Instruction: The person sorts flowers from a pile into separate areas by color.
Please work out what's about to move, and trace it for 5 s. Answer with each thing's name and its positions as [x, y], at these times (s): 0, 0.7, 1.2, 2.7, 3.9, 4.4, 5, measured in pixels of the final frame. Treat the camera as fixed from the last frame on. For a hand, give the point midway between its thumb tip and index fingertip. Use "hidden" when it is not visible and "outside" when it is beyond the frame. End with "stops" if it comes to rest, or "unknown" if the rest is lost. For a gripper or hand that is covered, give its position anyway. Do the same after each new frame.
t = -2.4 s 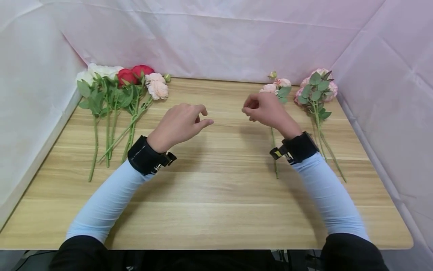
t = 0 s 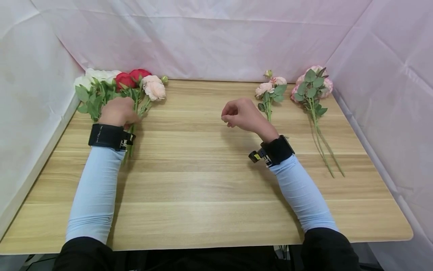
pale pink flower stem with bud: [145, 104] [150, 94] [156, 88] [215, 97] [277, 98] stops
left hand: [133, 119] [135, 112] [142, 107] [200, 123] [202, 115] [201, 112] [196, 113]
right hand: [223, 118] [225, 117] [224, 117] [202, 116] [282, 107] [284, 110] [278, 102]

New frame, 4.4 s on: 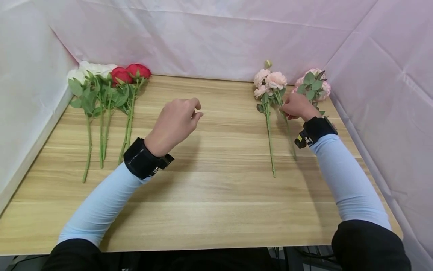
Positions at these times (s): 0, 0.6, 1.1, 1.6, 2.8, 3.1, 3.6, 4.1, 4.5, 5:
red rose: [134, 93] [134, 93] [134, 93] [134, 93] [134, 93] [134, 95] [135, 92] [129, 66] [132, 62] [178, 74]
left hand: [201, 111] [196, 112] [192, 112] [195, 114] [129, 118] [125, 115] [123, 113] [113, 99] [117, 97] [165, 107]
right hand: [284, 112] [278, 104] [226, 105] [219, 109] [220, 113] [219, 114] [219, 115] [217, 116] [218, 116] [212, 116]

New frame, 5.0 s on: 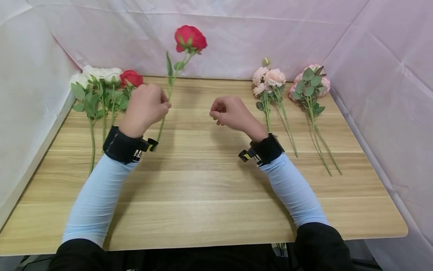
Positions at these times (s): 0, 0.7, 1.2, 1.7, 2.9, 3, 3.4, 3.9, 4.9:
red rose: [175, 74] [213, 77] [214, 75] [219, 76] [240, 98] [240, 99] [241, 101] [240, 96] [240, 96]
left hand: [165, 107] [199, 114] [201, 114] [197, 113] [193, 116] [193, 116] [193, 116] [192, 116] [196, 119]
right hand: [211, 114] [197, 111] [199, 111] [214, 108] [249, 114] [249, 114] [249, 115] [244, 116] [214, 116]

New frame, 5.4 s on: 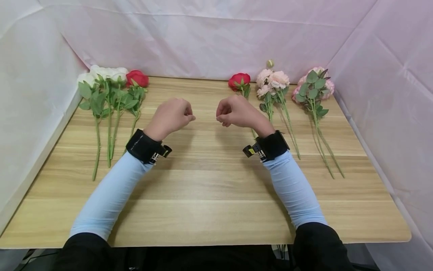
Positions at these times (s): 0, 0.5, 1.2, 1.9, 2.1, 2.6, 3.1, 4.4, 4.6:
red rose: [137, 99] [137, 99] [137, 99] [138, 95] [137, 86] [134, 71] [152, 73] [213, 82] [207, 78]
left hand: [192, 117] [140, 105] [134, 120] [134, 117] [132, 110] [129, 96] [148, 96] [199, 106] [199, 105]
right hand: [218, 118] [217, 120] [216, 120] [215, 121] [215, 121] [215, 121] [214, 122] [194, 130] [193, 126]

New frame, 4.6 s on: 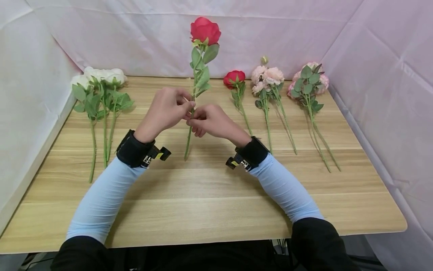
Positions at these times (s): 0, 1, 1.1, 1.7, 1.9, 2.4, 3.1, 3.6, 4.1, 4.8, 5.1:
red rose: [198, 75] [212, 75] [218, 74] [226, 90] [226, 91] [224, 95] [218, 89] stops
left hand: [193, 103] [190, 100] [191, 100] [190, 103] [189, 103] [190, 104] [189, 104] [192, 109] [194, 113] [140, 93] [110, 110]
right hand: [188, 125] [215, 118] [226, 115] [250, 114] [250, 114] [247, 118] [247, 117] [226, 111] [209, 113] stops

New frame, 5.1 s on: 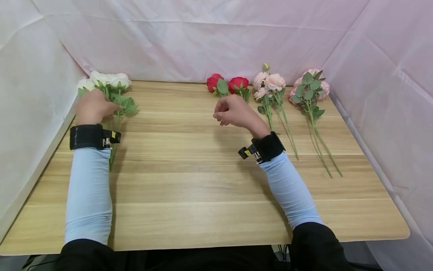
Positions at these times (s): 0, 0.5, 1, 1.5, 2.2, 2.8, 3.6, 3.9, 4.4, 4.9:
white rose: [119, 100] [119, 100] [119, 96] [114, 72] [132, 67] [193, 80] [211, 81] [210, 82] [206, 82] [185, 85]
left hand: [115, 113] [116, 126] [112, 119] [108, 104] [129, 101] [185, 112] [203, 117] [203, 117] [197, 112] [182, 99]
right hand: [214, 116] [214, 116] [212, 116] [212, 117] [212, 117] [203, 112] [204, 111] [203, 110] [205, 108] [202, 102]

